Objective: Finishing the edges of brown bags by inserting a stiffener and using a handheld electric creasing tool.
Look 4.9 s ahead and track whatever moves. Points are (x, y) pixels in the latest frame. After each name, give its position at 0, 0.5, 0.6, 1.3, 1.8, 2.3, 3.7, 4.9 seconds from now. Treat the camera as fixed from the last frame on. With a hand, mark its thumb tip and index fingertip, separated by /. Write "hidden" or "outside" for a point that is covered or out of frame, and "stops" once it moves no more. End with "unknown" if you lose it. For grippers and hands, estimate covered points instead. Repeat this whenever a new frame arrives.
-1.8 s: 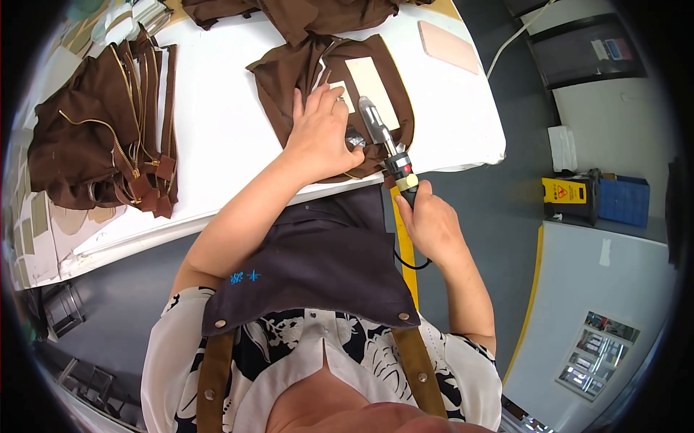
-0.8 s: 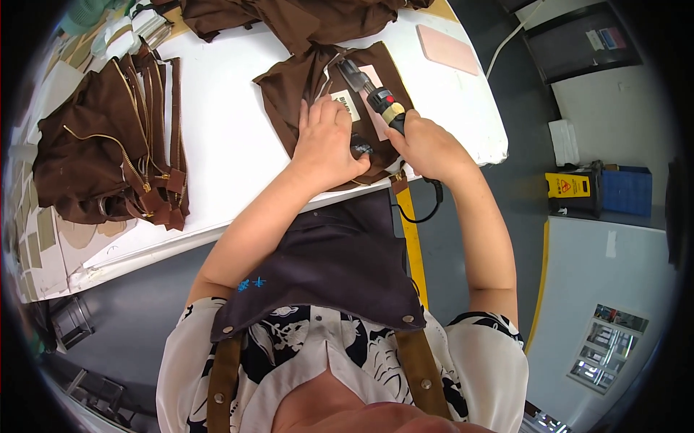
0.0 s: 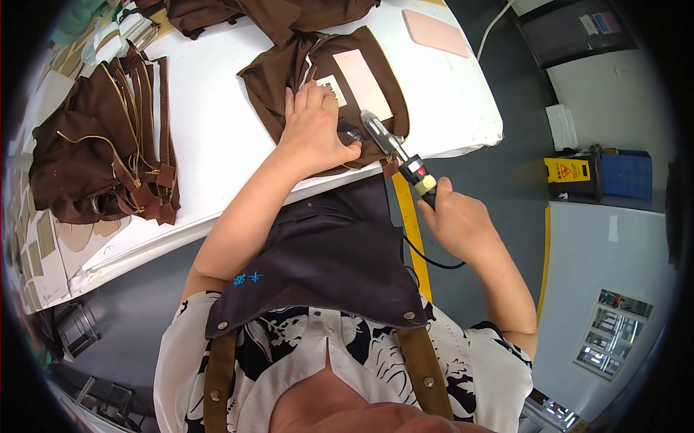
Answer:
handheld electric creasing tool: (412, 169) (409, 163) (402, 168) (383, 120) (375, 81) (447, 39) (436, 48) (436, 48)
brown zippered bag: (323, 95) (323, 97) (323, 96) (325, 99) (324, 98) (323, 100) (53, 163) (44, 169)
pink stiffener sheet: (362, 83) (362, 83) (362, 83) (362, 83) (362, 83) (362, 83) (349, 82) (342, 87)
left hand: (352, 143)/(326, 97) (352, 144)/(328, 103) (352, 145)/(329, 107) (353, 150)/(333, 112) (351, 150)/(332, 116) (356, 144)/(331, 105) unknown
right hand: (423, 203)/(443, 200) (414, 200)/(436, 195) (405, 202)/(427, 198) (394, 155)/(415, 152) (388, 111)/(408, 115) (447, 66)/(462, 66) (377, 55)/(366, 54) (345, 67)/(352, 61)

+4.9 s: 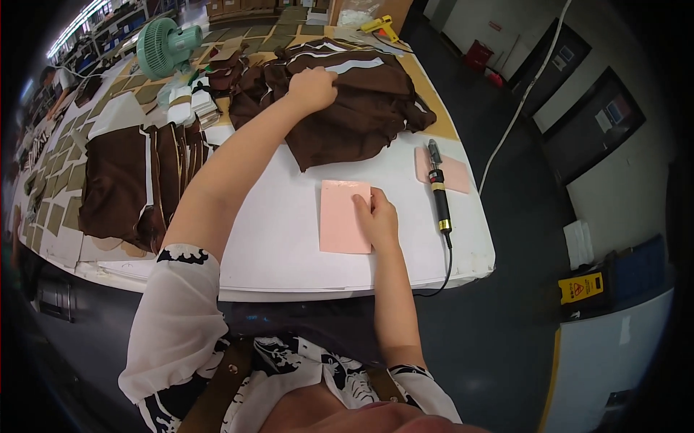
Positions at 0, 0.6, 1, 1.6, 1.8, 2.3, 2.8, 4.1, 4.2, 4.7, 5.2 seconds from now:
brown zippered bag: (352, 87) (354, 66) (308, 31) (246, 52) (285, 100) (272, 229) (273, 237) (295, 248) (293, 242) (287, 242) (265, 247)
left hand: (335, 88)/(331, 80) (328, 52)/(325, 49) outside outside outside (197, 173)/(207, 165) (283, 243)/(289, 228) (276, 227)/(285, 223) (259, 228)/(269, 222) (262, 245)/(266, 240) (256, 252)/(235, 240)
right hand: (355, 197)/(364, 192) (320, 109)/(330, 87) (323, 111)/(333, 88) (311, 113)/(329, 79) (300, 129)/(319, 85) (311, 284)/(291, 259) (317, 245)/(327, 228) (345, 236)/(350, 238) (353, 235)/(355, 235) (282, 397)/(256, 346) (311, 304)/(296, 290)

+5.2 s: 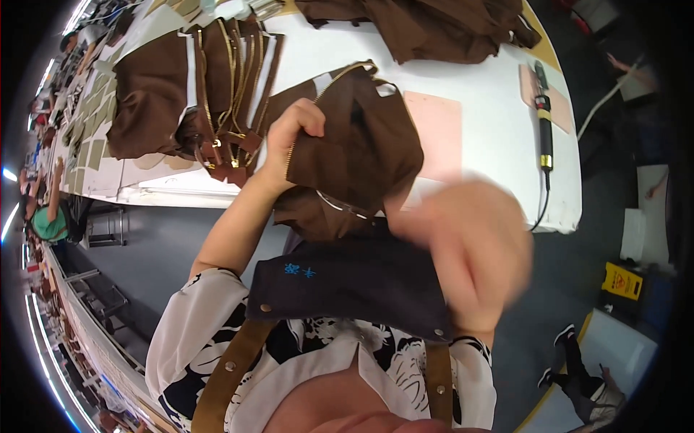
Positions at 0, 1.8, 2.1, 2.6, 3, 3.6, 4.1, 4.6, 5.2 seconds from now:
pink stiffener sheet: (438, 134) (438, 134) (438, 134) (438, 134) (438, 134) (438, 134) (438, 134) (438, 134) (462, 95)
brown zippered bag: (345, 146) (336, 149) (333, 140) (348, 136) (360, 117) (371, 125) (378, 128) (378, 130) (382, 134)
left hand: (331, 152)/(304, 137) (319, 131)/(309, 95) (295, 107)/(303, 76) (345, 147)/(342, 119) (360, 129)/(352, 117) (360, 131)/(372, 115) (345, 108)/(366, 93) (369, 123)/(392, 111) (370, 131)/(385, 130)
right hand: (411, 227)/(394, 206) (379, 109)/(335, 113) (378, 144)/(379, 125) (375, 148)/(372, 124) (402, 134)/(396, 108) (415, 135)/(406, 112) (386, 149)/(398, 123) (391, 159)/(399, 135) (452, 120)/(498, 108)

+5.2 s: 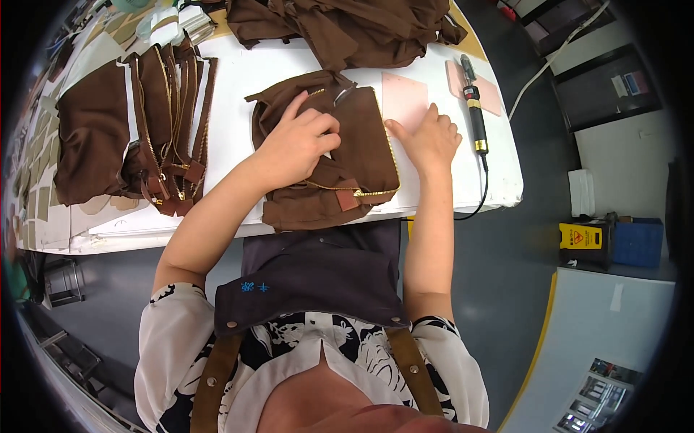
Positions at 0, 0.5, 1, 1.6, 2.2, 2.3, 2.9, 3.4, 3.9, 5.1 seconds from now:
pink stiffener sheet: (404, 103) (396, 105) (378, 152) (349, 133) (342, 139) (341, 138) (340, 142) (372, 138) (369, 144) (374, 144)
brown zippered bag: (325, 149) (330, 152) (322, 155) (312, 154) (306, 153) (305, 153) (306, 151) (336, 144) (336, 154) (341, 154)
left hand: (313, 147)/(328, 145) (315, 147)/(330, 145) (320, 145)/(325, 143) (317, 167)/(319, 163) (316, 158)/(309, 140) (315, 160)/(311, 134) (322, 173)/(325, 125) (338, 162)/(340, 119) (344, 196)/(345, 189) (338, 174)/(343, 153)
right hand: (393, 126)/(437, 109) (396, 113)/(413, 113) (400, 144)/(400, 149) (369, 130)/(375, 133) (357, 144)/(365, 156) (359, 143)/(365, 156) (362, 140)/(377, 136) (397, 134)/(399, 126) (381, 145)/(380, 125) (463, 383)/(513, 391)

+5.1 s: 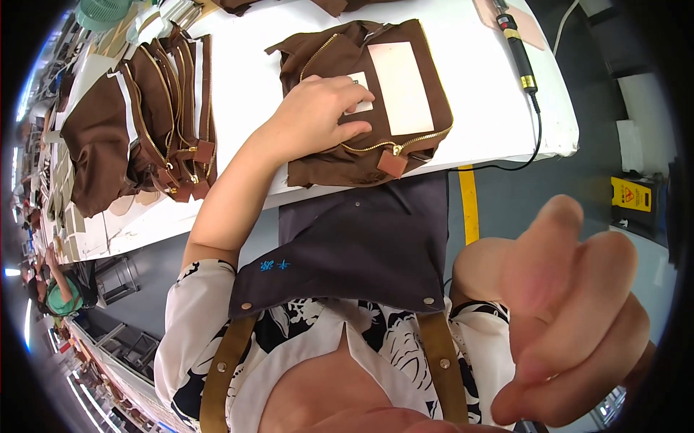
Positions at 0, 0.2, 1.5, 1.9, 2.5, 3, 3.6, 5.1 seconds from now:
handheld electric creasing tool: (512, 35) (512, 35) (512, 35) (512, 35) (512, 35) (513, 33) (447, 147) (436, 174)
pink stiffener sheet: (400, 88) (400, 88) (394, 71) stops
left hand: (363, 127)/(365, 102) (364, 127)/(367, 103) (368, 134)/(369, 90) (367, 133)/(372, 100) (367, 132)/(374, 103) (373, 142)/(368, 115) (362, 178)/(368, 139) (368, 163)/(383, 150)
right hand: (487, 418)/outside (479, 404)/(532, 411) (397, 123)/(389, 88) (401, 121)/(392, 97) (521, 98)/(531, 82) (516, 65)/(528, 57) (441, 194)/(450, 179) (433, 218)/(456, 212)

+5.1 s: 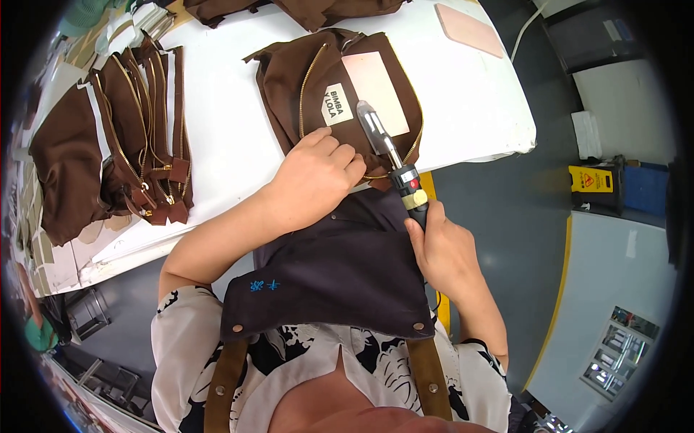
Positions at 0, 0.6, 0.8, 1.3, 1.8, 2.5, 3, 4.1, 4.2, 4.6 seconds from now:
handheld electric creasing tool: (407, 181) (387, 116) (379, 95) (411, 169) (449, 164) (401, 163) (371, 96) (477, 100) (474, 96) (490, 66)
left hand: (342, 175)/(356, 161) (338, 163)/(333, 148) (339, 164)/(334, 150) (340, 160)/(335, 154) (337, 161)/(351, 142) (343, 166)/(352, 148) (345, 170)/(351, 151) (338, 167)/(339, 151) (336, 168)/(339, 150) (334, 173)/(336, 152)
right hand: (408, 222)/(429, 214) (398, 156)/(422, 158) (389, 134)/(413, 138) (425, 212)/(448, 209) (474, 211)/(496, 198) (409, 203)/(433, 203) (382, 139)/(409, 140) (469, 139)/(489, 135) (468, 134)/(487, 129) (485, 92)/(494, 97)

